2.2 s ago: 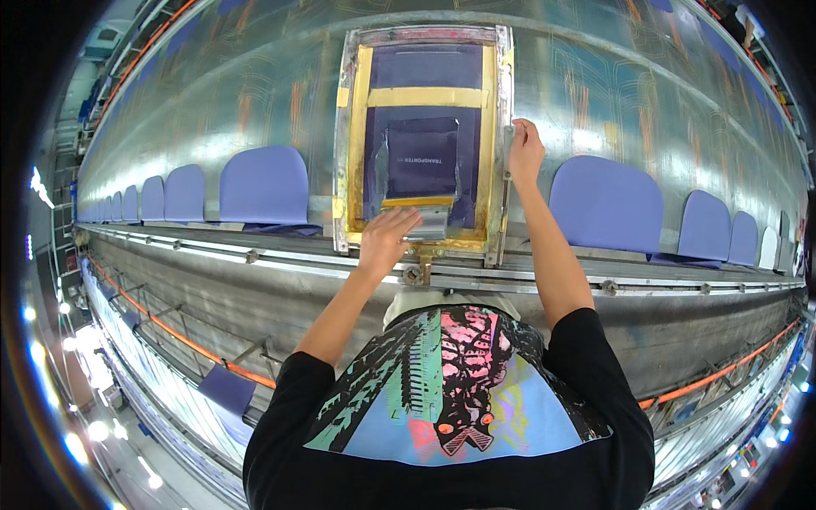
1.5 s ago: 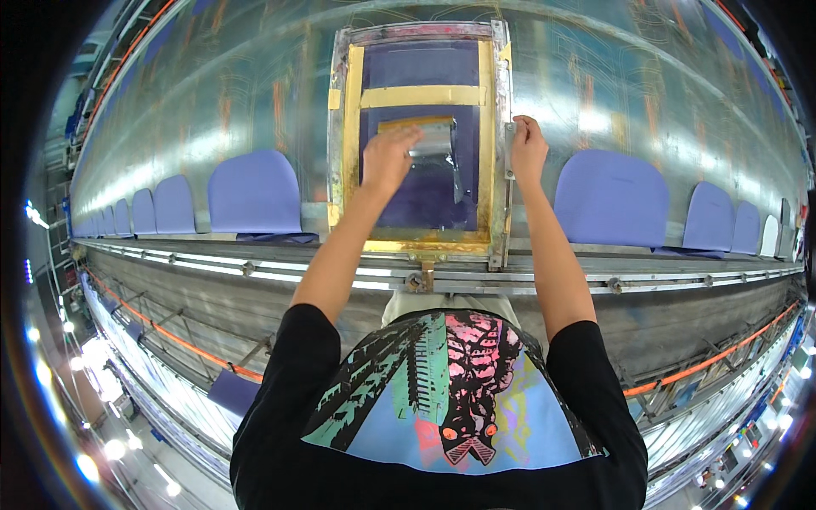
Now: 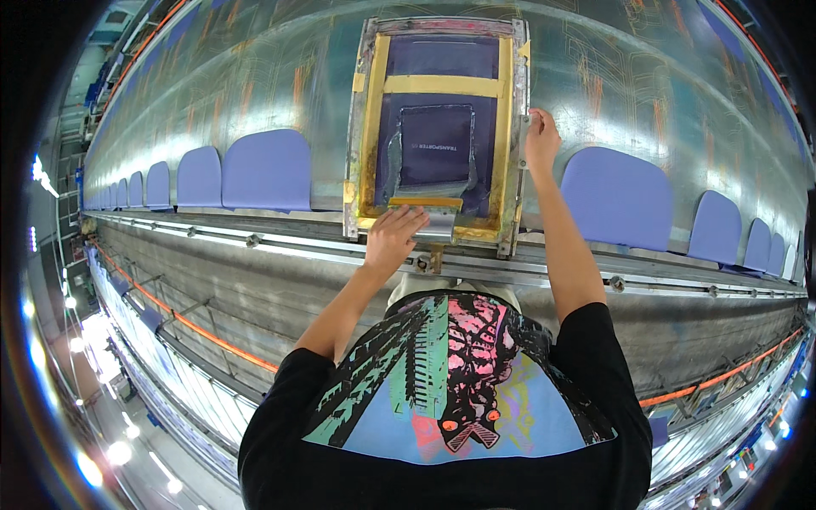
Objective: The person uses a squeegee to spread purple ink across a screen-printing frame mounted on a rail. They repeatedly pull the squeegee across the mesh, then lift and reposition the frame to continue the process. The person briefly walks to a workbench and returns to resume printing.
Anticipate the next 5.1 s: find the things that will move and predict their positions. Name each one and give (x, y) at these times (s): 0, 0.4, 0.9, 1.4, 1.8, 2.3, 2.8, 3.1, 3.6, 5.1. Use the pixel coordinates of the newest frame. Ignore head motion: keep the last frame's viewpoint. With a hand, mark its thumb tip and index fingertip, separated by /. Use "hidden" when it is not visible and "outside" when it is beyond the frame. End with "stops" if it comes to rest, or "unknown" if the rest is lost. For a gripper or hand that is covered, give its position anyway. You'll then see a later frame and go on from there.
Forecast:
screen-printing frame with yellow tape: (439, 130) (440, 121) (441, 121) (418, 129) (408, 122) (412, 123) (411, 127) (400, 146) (383, 129) (350, 143)
metal squeegee with amber blade: (425, 218) (437, 134) (436, 177) (415, 200) (401, 196) (404, 167) (408, 169) (388, 210) (371, 206) (331, 219)
left hand: (414, 237)/(426, 216) (418, 141)/(433, 125) (427, 191)/(440, 176) (407, 218)/(422, 196) (391, 213)/(403, 192) (394, 181)/(409, 164) (399, 179)/(409, 169) (380, 225)/(391, 207) (363, 225)/(374, 203) (328, 237)/(334, 213)
right hand: (536, 115)/(532, 113) (540, 110)/(536, 108) (541, 108)/(536, 103) (522, 109)/(517, 106) (504, 107)/(502, 105) (512, 107)/(508, 106) (507, 112)/(503, 110) (494, 125)/(492, 124) (480, 117)/(477, 116) (443, 115)/(443, 114)

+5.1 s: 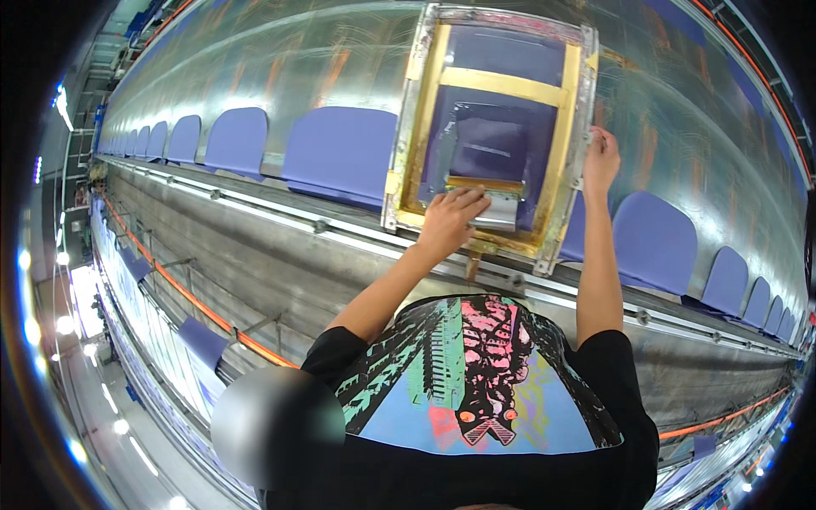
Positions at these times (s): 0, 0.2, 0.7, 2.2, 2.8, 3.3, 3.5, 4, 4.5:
screen-printing frame with yellow tape: (493, 131) (493, 124) (501, 109) (475, 104) (474, 99) (470, 101) (477, 109) (441, 102) (451, 107)
metal squeegee with amber blade: (482, 204) (485, 193) (481, 199) (467, 171) (462, 129) (463, 136) (464, 161) (432, 167) (427, 189)
left hand: (471, 223)/(489, 199) (473, 214)/(490, 188) (468, 222)/(490, 195) (454, 190)/(472, 165) (448, 135)/(469, 121) (452, 146)/(466, 133) (452, 175)/(471, 157) (417, 186)/(438, 163) (415, 204)/(434, 186)
right hand: (598, 131)/(593, 129) (586, 128)/(580, 127) (594, 111)/(588, 110) (571, 106)/(565, 105) (570, 97)/(565, 97) (565, 96)/(562, 96) (573, 97)/(569, 96) (537, 100)/(533, 99) (547, 99)/(543, 98)

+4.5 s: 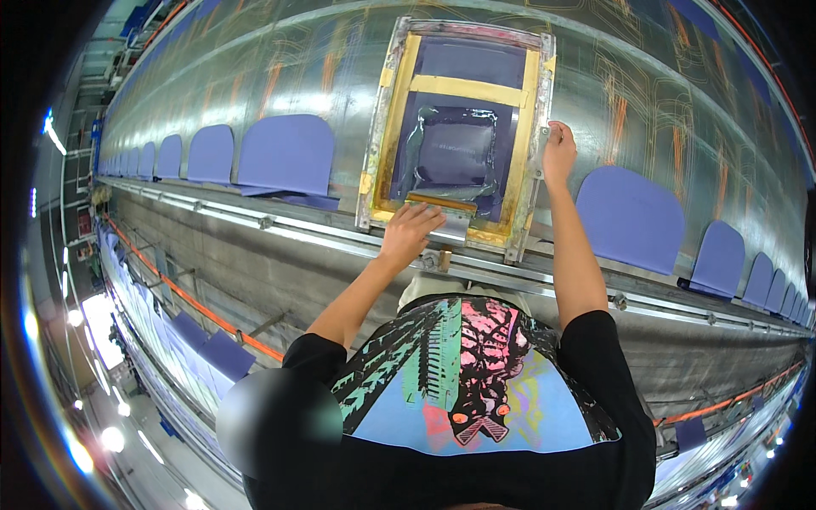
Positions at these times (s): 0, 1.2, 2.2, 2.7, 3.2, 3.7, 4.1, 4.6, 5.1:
screen-printing frame with yellow tape: (460, 134) (466, 139) (587, 130) (580, 135) (550, 131) (541, 124) (539, 122) (542, 132) (502, 124)
metal squeegee with amber blade: (437, 219) (451, 210) (591, 149) (587, 188) (551, 196) (528, 208) (542, 116) (542, 185) (501, 192)
left hand: (425, 234)/(444, 217) (438, 224)/(454, 204) (576, 156)/(587, 143) (578, 195)/(591, 187) (541, 213)/(555, 193) (516, 225)/(535, 206) (529, 121)/(542, 110) (528, 199)/(547, 183) (489, 211)/(505, 188)
right hand: (556, 125)/(552, 123) (570, 133)/(566, 130) (658, 138)/(652, 135) (656, 139)/(651, 136) (631, 132)/(625, 130) (622, 124)/(617, 123) (619, 125)/(614, 123) (629, 129)/(625, 127) (590, 123)/(585, 121)

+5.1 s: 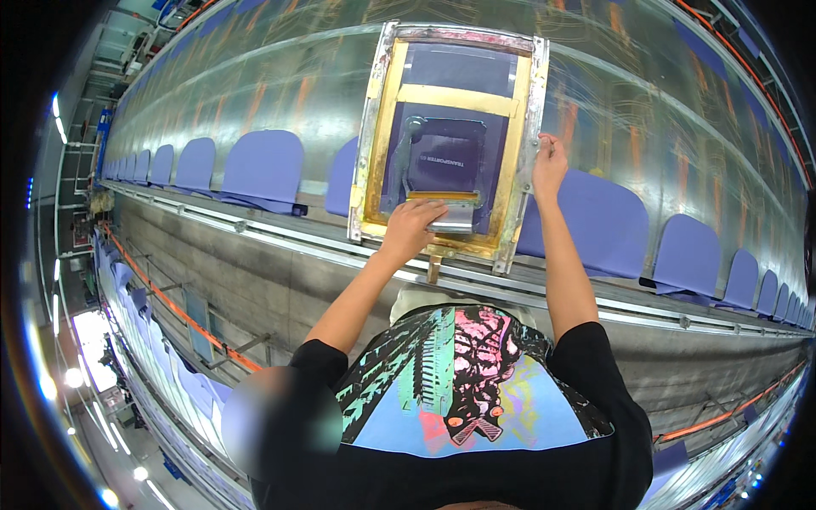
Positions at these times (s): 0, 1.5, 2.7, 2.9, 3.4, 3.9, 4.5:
screen-printing frame with yellow tape: (450, 142) (478, 144) (395, 134) (390, 129) (402, 128) (367, 120) (454, 97)
metal squeegee with amber blade: (441, 212) (463, 206) (386, 132) (378, 141) (383, 186) (354, 178) (447, 104)
left hand: (429, 230)/(446, 207) (448, 224)/(467, 204) (370, 142)/(384, 131) (369, 148)/(378, 140) (371, 201)/(383, 183) (343, 194)/(354, 174) (427, 115)/(440, 101)
right hand: (546, 137)/(542, 136) (577, 133)/(574, 132) (483, 126)/(481, 126) (477, 119)/(476, 118) (494, 112)/(492, 112) (451, 102)/(452, 102) (550, 89)/(545, 91)

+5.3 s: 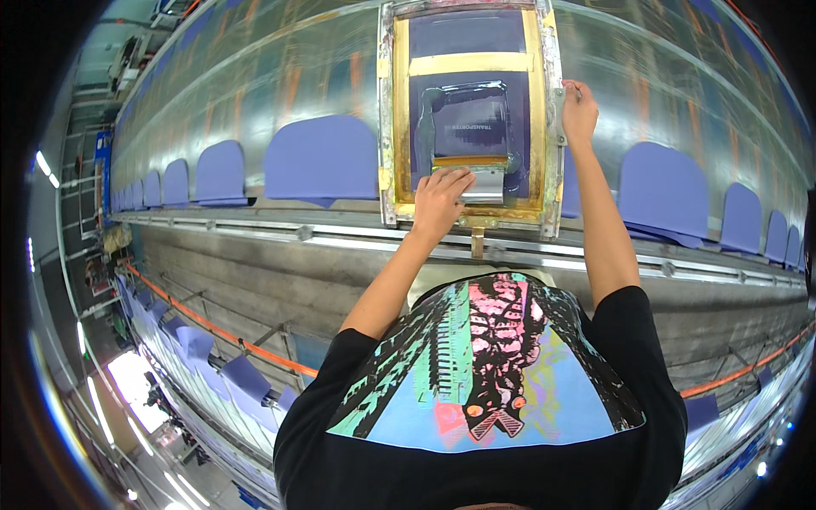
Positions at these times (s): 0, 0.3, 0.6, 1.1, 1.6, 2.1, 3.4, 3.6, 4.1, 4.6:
screen-printing frame with yellow tape: (469, 108) (431, 108) (433, 108) (446, 109) (456, 112) (437, 119) (429, 124) (443, 127) (389, 133) (388, 133)
metal squeegee with amber blade: (469, 180) (434, 177) (430, 177) (436, 106) (457, 168) (442, 184) (425, 162) (438, 183) (389, 192) (380, 206)
left hand: (457, 198)/(474, 175) (426, 200)/(436, 174) (421, 199)/(431, 174) (422, 117)/(434, 103) (444, 181)/(460, 165) (436, 207)/(445, 181) (418, 166)/(427, 160) (430, 192)/(440, 178) (382, 209)/(391, 189) (371, 220)/(383, 205)
right hand: (570, 85)/(567, 83) (527, 87)/(523, 87) (523, 83)/(520, 83) (538, 81)/(535, 81) (545, 84)/(541, 85) (530, 92)/(526, 91) (514, 97)/(511, 97) (530, 94)/(528, 93) (471, 107)/(470, 107) (471, 110)/(469, 109)

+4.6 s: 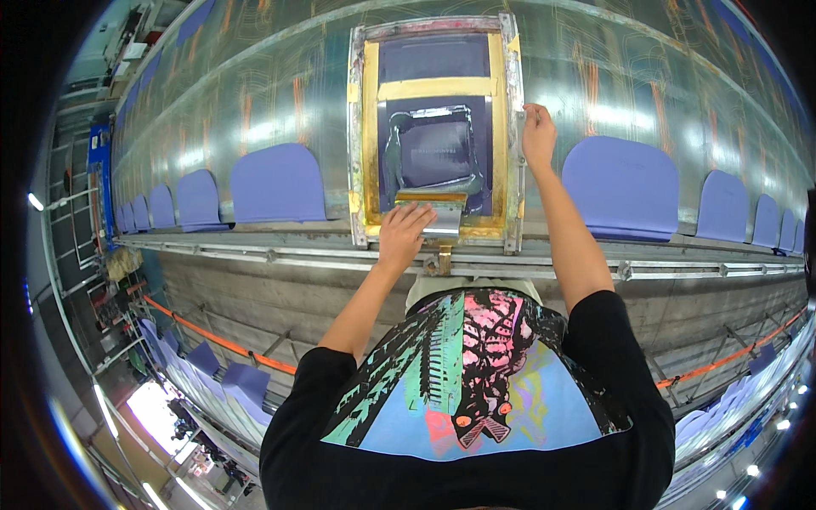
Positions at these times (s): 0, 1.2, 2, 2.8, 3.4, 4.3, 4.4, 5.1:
screen-printing frame with yellow tape: (435, 130) (394, 136) (390, 127) (391, 129) (364, 138) (386, 139) (399, 137) (318, 143)
metal squeegee with amber blade: (428, 214) (396, 209) (377, 124) (384, 205) (359, 220) (379, 192) (391, 198) (316, 209)
left hand: (416, 231)/(433, 213) (388, 228)/(399, 203) (364, 137)/(378, 119) (376, 225)/(387, 201) (352, 241)/(360, 218) (374, 203)/(383, 189) (385, 210)/(393, 192) (314, 226)/(318, 206)
right hand: (531, 109)/(527, 108) (489, 110)/(487, 110) (484, 96)/(481, 96) (489, 93)/(488, 93) (451, 104)/(449, 105) (477, 105)/(474, 105) (489, 98)/(487, 97) (391, 114)/(392, 114)

